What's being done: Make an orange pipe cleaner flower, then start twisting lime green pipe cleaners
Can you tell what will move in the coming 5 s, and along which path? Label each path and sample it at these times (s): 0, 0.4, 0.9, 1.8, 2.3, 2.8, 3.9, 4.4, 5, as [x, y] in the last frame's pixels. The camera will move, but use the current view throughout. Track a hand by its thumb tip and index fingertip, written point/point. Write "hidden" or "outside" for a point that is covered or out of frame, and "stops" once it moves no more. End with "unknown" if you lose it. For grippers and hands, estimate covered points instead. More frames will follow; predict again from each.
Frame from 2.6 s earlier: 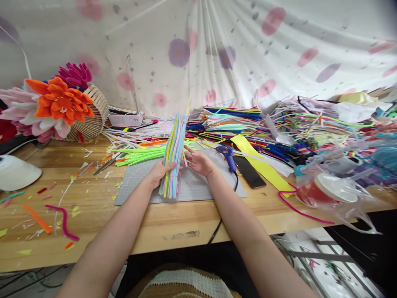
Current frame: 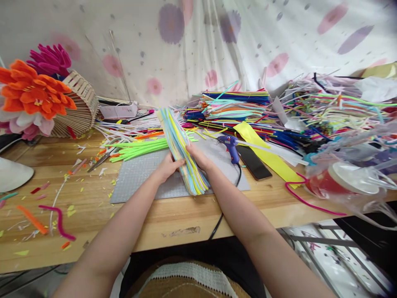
bundle of pastel pipe cleaners: [182, 152] [182, 150] [181, 151] [227, 77] [217, 86] stops
left hand: [188, 161]/[186, 152] [175, 163]/[180, 153] [171, 165]/[179, 153] [167, 148]/[172, 147] [169, 149]/[172, 148] [169, 149]/[172, 149] [160, 143]/[162, 136] stops

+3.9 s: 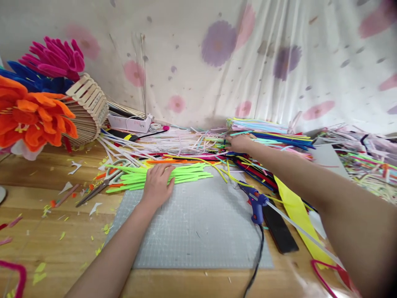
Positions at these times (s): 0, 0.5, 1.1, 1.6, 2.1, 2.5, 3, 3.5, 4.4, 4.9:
right hand: [226, 146]/[225, 141] [233, 146]/[231, 144] [242, 154]/[232, 153] [233, 142]/[231, 143] [233, 147]/[229, 148] [227, 138]/[224, 138] [224, 138]/[222, 138] [220, 147]/[219, 147] [224, 139]/[219, 138] [233, 152]/[230, 153]

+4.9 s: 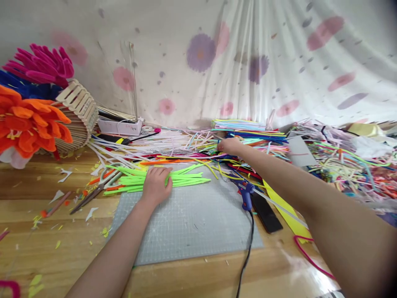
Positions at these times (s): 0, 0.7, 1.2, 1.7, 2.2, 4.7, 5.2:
bundle of lime green pipe cleaners: [160, 177] [158, 179] [169, 163] [171, 199] [161, 199] [169, 196] [158, 214]
left hand: [170, 177]/[173, 169] [154, 172]/[160, 162] [163, 195]/[163, 188] [182, 182]/[181, 183] [154, 177]/[157, 186] [176, 200]/[169, 183] [153, 206]/[157, 197]
right hand: [222, 148]/[219, 150] [184, 186]/[176, 167] [189, 187]/[184, 183] [192, 212]/[190, 214] [202, 216]/[197, 217] unknown

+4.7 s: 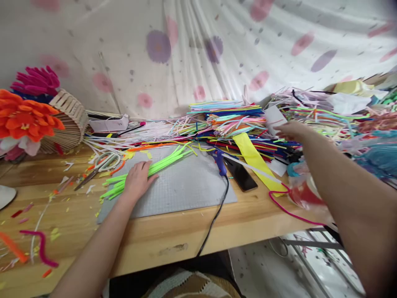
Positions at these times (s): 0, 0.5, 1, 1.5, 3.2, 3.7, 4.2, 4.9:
bundle of lime green pipe cleaners: [148, 170] [134, 179] [126, 181] [126, 181] [126, 181] [126, 181] [130, 181] [157, 170]
blue hot glue gun: [219, 161] [219, 161] [218, 158] [226, 155] [217, 138] [129, 163] [48, 175] [50, 176]
left hand: [156, 174]/[151, 162] [137, 179]/[142, 174] [180, 157]/[187, 149] [196, 143]/[197, 145] [198, 156]/[200, 141] [129, 172]/[122, 167] [60, 183]/[45, 184] [63, 185]/[44, 189]

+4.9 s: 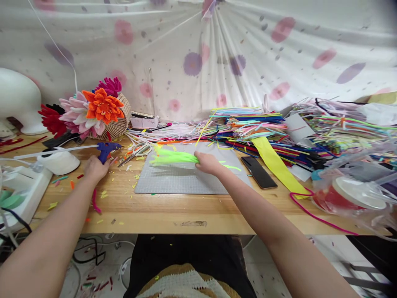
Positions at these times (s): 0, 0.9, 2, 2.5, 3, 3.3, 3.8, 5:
bundle of lime green pipe cleaners: [183, 157] [214, 119] [181, 154] [173, 150] [171, 152] [175, 149] [170, 149] [172, 149]
left hand: [111, 160]/[100, 161] [204, 160]/[198, 153] [187, 155]/[186, 156] [183, 155]/[182, 154] [181, 152]/[179, 153] [186, 155]/[183, 153] [182, 153]/[179, 153] [183, 153]/[182, 153]
right hand: [198, 164]/[195, 158] [200, 137]/[203, 135] [188, 154]/[185, 155] [185, 166]/[186, 169] [191, 161]/[189, 165] [184, 162]/[183, 170] stops

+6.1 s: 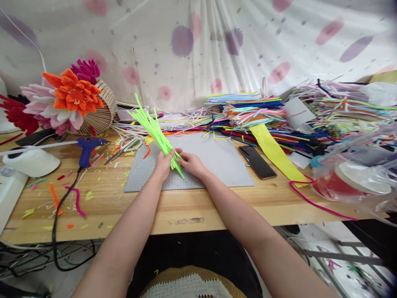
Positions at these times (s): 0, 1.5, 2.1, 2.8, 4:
bundle of lime green pipe cleaners: [159, 137] [180, 107] [191, 116] [198, 117] [170, 131]
left hand: [177, 148]/[176, 148] [185, 157]/[182, 148] [178, 153]/[176, 145] [184, 155]/[183, 156] [181, 146]/[185, 146]
right hand: [177, 159]/[176, 162] [171, 133]/[176, 134] [180, 140]/[182, 141] [185, 137]/[187, 140] [172, 147]/[177, 154]

